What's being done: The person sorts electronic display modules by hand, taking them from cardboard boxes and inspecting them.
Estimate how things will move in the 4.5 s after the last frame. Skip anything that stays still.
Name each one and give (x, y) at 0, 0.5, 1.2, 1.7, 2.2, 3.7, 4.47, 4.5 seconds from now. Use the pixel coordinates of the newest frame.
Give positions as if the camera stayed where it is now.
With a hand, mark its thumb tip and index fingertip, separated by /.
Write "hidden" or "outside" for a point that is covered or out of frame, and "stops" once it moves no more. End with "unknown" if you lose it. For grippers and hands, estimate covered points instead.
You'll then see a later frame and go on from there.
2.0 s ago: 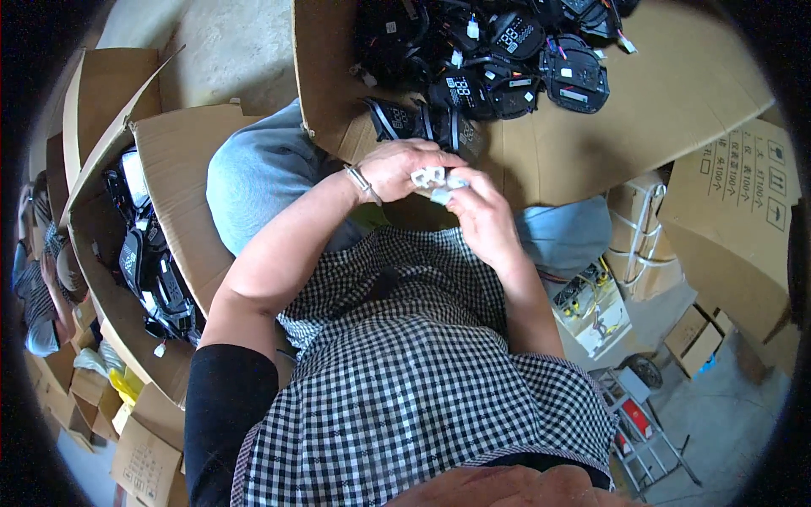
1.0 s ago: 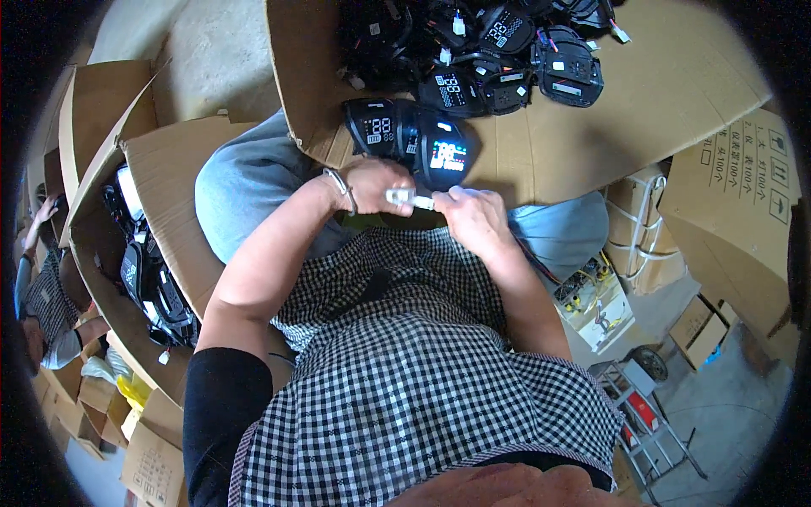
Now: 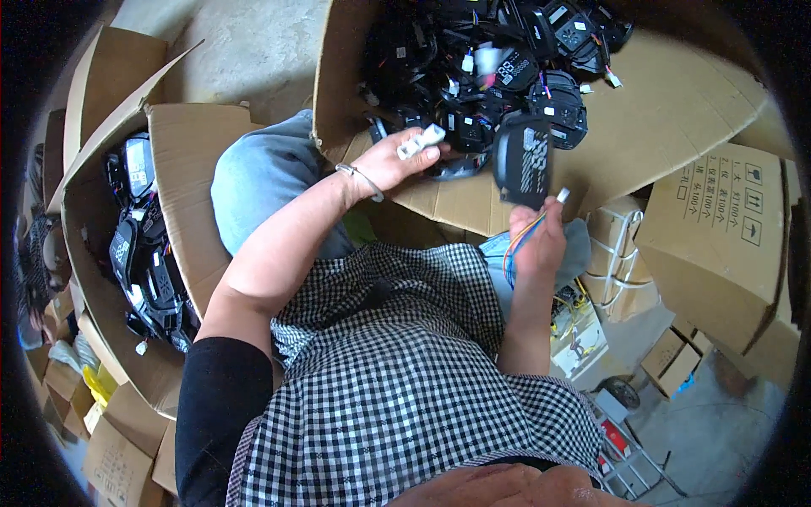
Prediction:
white test plug on coloured wires: (563, 195) (480, 208) (448, 188) (460, 205) (446, 209) (458, 214) (438, 239) (435, 238)
bunch of black display modules: (431, 150) (411, 126) (409, 110) (424, 152) (426, 148) (425, 162) (431, 179) (429, 178)
black display module: (523, 161) (462, 182) (466, 180) (461, 165) (456, 174) (466, 162) (469, 195) (467, 194)
left hand: (438, 152)/(439, 152) (434, 140)/(439, 142) (431, 154)/(433, 149) (440, 189)/(447, 180) (424, 202)/(431, 190) (432, 226)/(444, 211) (424, 229)/(428, 216) (420, 232)/(424, 219)
right hand: (558, 208)/(550, 202) (483, 217)/(483, 214) (445, 196)/(445, 193) (465, 212)/(460, 213) (455, 209)/(448, 220) (472, 221)/(472, 211) (447, 248)/(451, 251) (443, 248)/(447, 252)

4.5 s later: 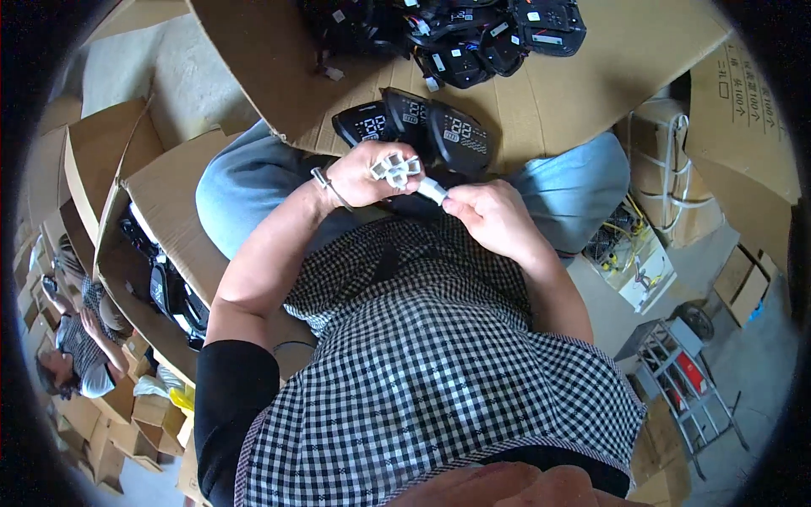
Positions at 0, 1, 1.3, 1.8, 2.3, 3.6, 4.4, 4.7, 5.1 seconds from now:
white test plug on coloured wires: (437, 194) (438, 153) (438, 145) (445, 138) (449, 140) (523, 118) (464, 132) (404, 168) (406, 173)
bunch of black display modules: (416, 129) (383, 156) (178, 173) (175, 232) (165, 231) (165, 231) hidden hidden hidden
bunch of black display modules: hidden hidden hidden hidden hidden hidden (351, 66) (381, 120) (386, 121)
large cardboard box of display modules: (463, 57) (463, 57) (463, 57) (463, 57) (463, 57) outside (427, 29) stops
left hand: (416, 193)/(418, 177) (367, 146)/(361, 129) (114, 290)/(104, 271) (203, 270)/(182, 275) (258, 16)/(214, 7) (253, 47)/(236, 45) (367, 102)/(358, 81) (390, 168)/(385, 151) (394, 174)/(397, 159)
right hand: (448, 203)/(455, 205) (456, 156)/(460, 146) (447, 149)/(450, 143) (454, 142)/(457, 133) (454, 144)/(461, 138) (532, 130)/(530, 130) (470, 145)/(473, 140) (412, 174)/(418, 176) (406, 175)/(410, 189)

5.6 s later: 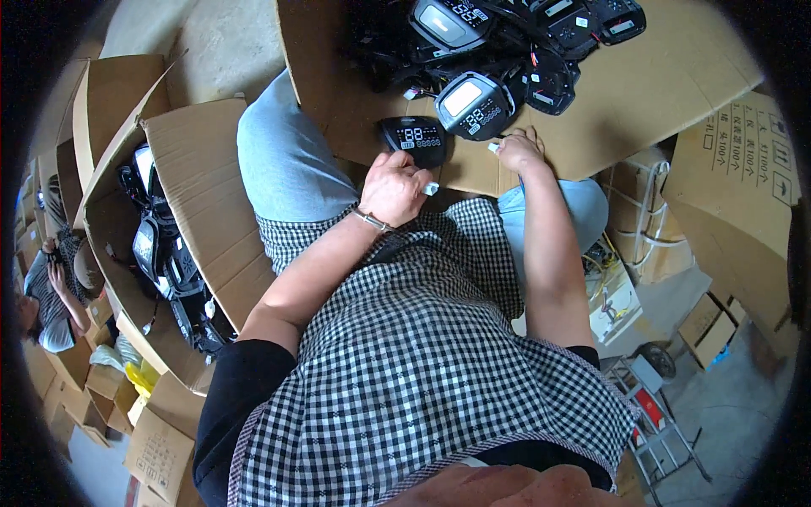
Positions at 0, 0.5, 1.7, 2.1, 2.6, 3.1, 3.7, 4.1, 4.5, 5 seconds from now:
white test plug on coloured wires: (494, 147) (458, 192) (442, 111) (480, 138) (446, 202) (444, 196) (443, 210) (566, 60) (501, 91) (456, 116)
bunch of black display modules: (414, 139) (433, 142) (438, 146) (425, 129) (436, 145) (433, 150) (439, 155) (435, 156) (437, 157) (424, 145)
glossy black display module: (475, 105) (414, 153) (415, 147) hidden hidden hidden hidden hidden hidden hidden
left hand: (420, 189)/(425, 180) (446, 206)/(459, 188) (446, 215)/(445, 207) (439, 181)/(446, 162) (441, 184)/(449, 175) (435, 192)/(437, 195) (435, 209)/(433, 203) (436, 219)/(445, 201) (429, 212)/(438, 202) (410, 188)/(418, 174)
right hand: (502, 145)/(508, 141) (462, 200)/(451, 205) (449, 103)/(450, 102) (485, 147)/(483, 142) (461, 204)/(459, 201) (469, 204)/(464, 192) (465, 214)/(464, 216) (570, 95)/(566, 89) (464, 130)/(466, 133) (464, 124)/(465, 124)

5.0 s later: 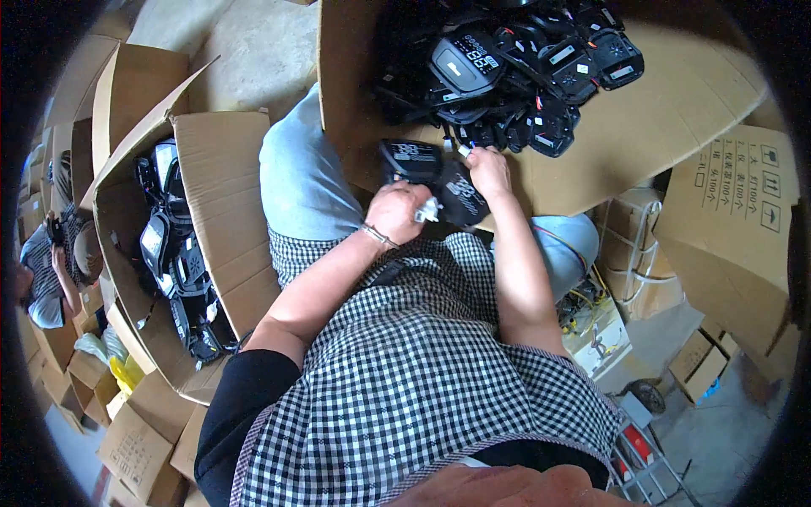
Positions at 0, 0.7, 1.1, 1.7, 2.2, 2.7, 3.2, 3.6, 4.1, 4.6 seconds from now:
white test plug on coloured wires: (464, 151) (470, 219) (446, 224) (449, 144) (479, 176) (440, 225) (462, 222) (436, 240) (475, 208) (605, 225)
bunch of black display modules: (433, 175) (431, 172) (433, 177) (428, 175) (417, 171) (412, 178) (412, 185) (420, 183) (413, 174) (129, 211)
left hand: (417, 214)/(425, 202) (437, 226)/(440, 212) (435, 220)/(438, 213) (424, 238)/(432, 227) (420, 227)/(425, 212) (422, 238)/(425, 227) (425, 230)/(422, 214) (416, 237)/(421, 226) (400, 192)/(394, 171) (112, 238)/(104, 240)
right hand: (470, 159)/(471, 159) (468, 230)/(462, 225) (463, 232)/(462, 222) (457, 148)/(457, 142) (488, 185)/(489, 179) (440, 239)/(439, 230) (467, 236)/(469, 225) (452, 245)/(449, 247) (478, 222)/(479, 219) (597, 234)/(603, 221)

